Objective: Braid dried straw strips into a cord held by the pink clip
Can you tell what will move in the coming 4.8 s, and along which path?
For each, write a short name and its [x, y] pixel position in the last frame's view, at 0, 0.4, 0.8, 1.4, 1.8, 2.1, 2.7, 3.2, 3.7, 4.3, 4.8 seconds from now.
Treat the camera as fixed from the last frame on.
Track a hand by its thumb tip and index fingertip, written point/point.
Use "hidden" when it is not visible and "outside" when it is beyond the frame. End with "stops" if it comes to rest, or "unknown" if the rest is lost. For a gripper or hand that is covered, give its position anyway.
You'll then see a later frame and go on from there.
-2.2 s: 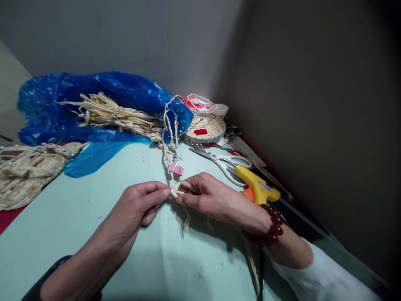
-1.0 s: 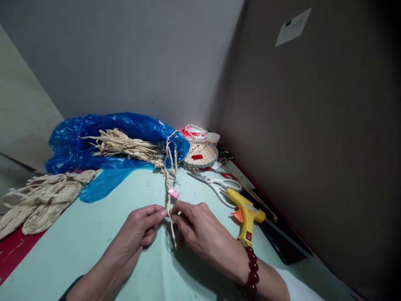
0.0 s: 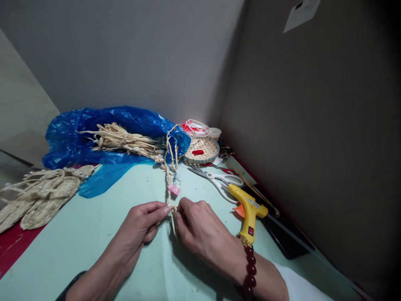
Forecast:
left hand: [174, 206]/[171, 215] [173, 206]/[170, 218] [173, 206]/[167, 222] [174, 206]/[168, 219] [174, 214]/[172, 216] [177, 216]/[176, 214] [173, 215]/[169, 219] [174, 207]/[166, 219] [173, 209]/[171, 218] [178, 207]/[173, 220] [173, 210]/[171, 222]
right hand: [179, 211]/[183, 222] [176, 215]/[173, 221] [174, 213]/[176, 223] [175, 215]/[177, 218] [176, 216]/[181, 220] [177, 216]/[182, 220] [175, 218]/[180, 223] [176, 219]/[182, 227] [175, 212]/[181, 224] [178, 214]/[180, 217] [187, 211]/[186, 218]

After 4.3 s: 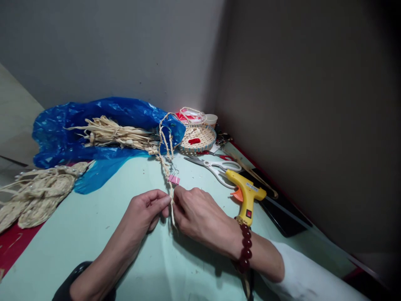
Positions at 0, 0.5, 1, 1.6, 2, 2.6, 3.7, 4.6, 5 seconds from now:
braided straw cord: [171, 191] [167, 193] [164, 190] [164, 191] [166, 191] [166, 190] [168, 190] [163, 189] [160, 189]
left hand: [173, 196]/[170, 209] [169, 200]/[167, 211] [167, 201]/[161, 209] [168, 198]/[164, 209] [165, 208]/[165, 220] [164, 213]/[166, 226] [174, 200]/[170, 214] [168, 198]/[172, 204] [167, 199]/[169, 202]
right hand: [174, 203]/[177, 206] [183, 199]/[182, 206] [169, 231]/[162, 228] [167, 205]/[167, 216] [171, 208]/[174, 221] [173, 203]/[185, 214] [179, 208]/[173, 212] [157, 234]/[160, 228] [172, 206]/[172, 217]

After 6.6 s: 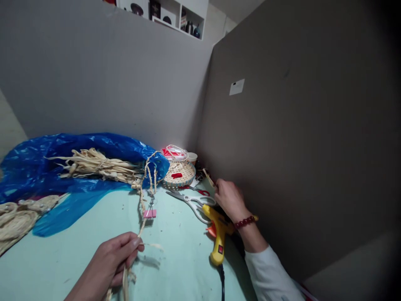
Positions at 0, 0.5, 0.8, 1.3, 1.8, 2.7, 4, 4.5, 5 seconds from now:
braided straw cord: [142, 226] [140, 225] [141, 224] [141, 225] [141, 225] [143, 227] [144, 226] [141, 228] [141, 212]
wide dried straw strip: [211, 181] [163, 267] [161, 273] [161, 286] [151, 294] [150, 292] [125, 283] [136, 290] outside
thin dried straw strip: [212, 182] [166, 274] [166, 284] outside outside [152, 272] [177, 223] [238, 197] [237, 224]
left hand: [149, 233]/[143, 249] [147, 233]/[141, 249] [148, 234]/[142, 249] [150, 243]/[138, 254] unknown
right hand: [216, 190]/[214, 192] [149, 239]/[155, 246] [152, 240]/[155, 250] [149, 249]/[154, 257] [141, 258]/[151, 252] [153, 243]/[156, 252] [197, 193]/[199, 201] [235, 165]/[234, 161] [143, 225]/[139, 234]

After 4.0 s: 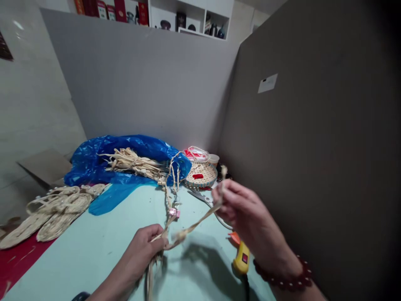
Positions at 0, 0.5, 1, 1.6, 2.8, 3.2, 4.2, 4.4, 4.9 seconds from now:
braided straw cord: [168, 220] [166, 221] [166, 207] [169, 217] [167, 217] [170, 219] [167, 220] [166, 220] [168, 222]
wide dried straw strip: [152, 268] [161, 276] [165, 287] [211, 276] [162, 276] [160, 278] [155, 292] [153, 293] [151, 289]
thin dried straw strip: [199, 222] [266, 205] [263, 235] stops
left hand: [171, 238]/[162, 246] [172, 238]/[163, 247] [177, 238]/[174, 241] [167, 229]/[167, 227] [172, 233]/[172, 225] [173, 235]/[176, 225] [169, 229]/[172, 232] [169, 230]/[170, 231] [174, 234]/[172, 238]
right hand: [221, 192]/[224, 201] [264, 168]/[262, 164] [168, 218]/[165, 226] [180, 215]/[176, 231] [170, 232]/[163, 235] [171, 234]/[170, 229] [169, 238]/[171, 250] [169, 235]/[167, 246] [169, 242]/[173, 247]

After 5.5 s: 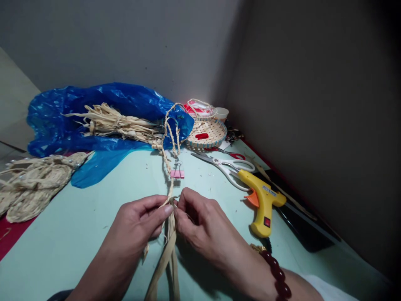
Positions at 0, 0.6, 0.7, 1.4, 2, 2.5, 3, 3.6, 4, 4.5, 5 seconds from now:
wide dried straw strip: [164, 258] [164, 254] [163, 252] [166, 249] [163, 244] [166, 242] [165, 241] [164, 243] [158, 243] [214, 266] [191, 267]
left hand: [179, 210]/[180, 200] [181, 213]/[182, 198] [180, 212]/[180, 199] [179, 210]/[180, 198] [180, 209]/[180, 198] [182, 207]/[180, 196] [181, 206]/[176, 199] [179, 210]/[173, 206] [179, 206]/[176, 201] [178, 209]/[176, 204] [171, 207]/[175, 208]
right hand: [177, 210]/[185, 221] [177, 208]/[182, 219] [177, 209]/[181, 223] [177, 208]/[179, 211] [178, 210]/[179, 208] [177, 206]/[178, 199] [176, 207]/[178, 201] [178, 208]/[176, 217] [176, 205]/[179, 213] [179, 209]/[181, 213] [177, 209]/[181, 216]

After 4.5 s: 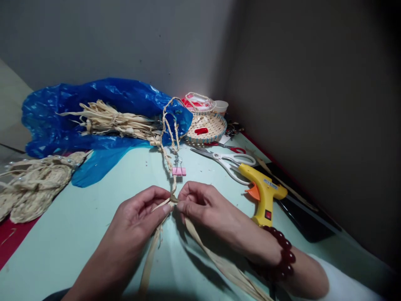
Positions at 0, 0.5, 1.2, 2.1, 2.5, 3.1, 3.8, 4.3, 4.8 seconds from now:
braided straw cord: [174, 186] [173, 185] [175, 186] [176, 187] [177, 186] [176, 188] [174, 186] [165, 185] [163, 188]
wide dried straw strip: [216, 259] [193, 261] [189, 256] [201, 258] [210, 263] [228, 276] [174, 213] [206, 266] [206, 282]
left hand: [178, 205]/[176, 200] [172, 203]/[176, 204] [165, 220]/[172, 209] [168, 205]/[168, 196] [183, 203]/[179, 210] [183, 201]/[173, 214] [181, 200]/[177, 203] [172, 195]/[169, 199] [170, 202]/[163, 198]
right hand: [180, 205]/[182, 209] [178, 205]/[182, 212] [179, 205]/[179, 212] [180, 206]/[183, 212] [182, 205]/[185, 212] [187, 206]/[188, 219] [168, 238]/[164, 231] [171, 205]/[167, 205] [172, 215]/[165, 216]

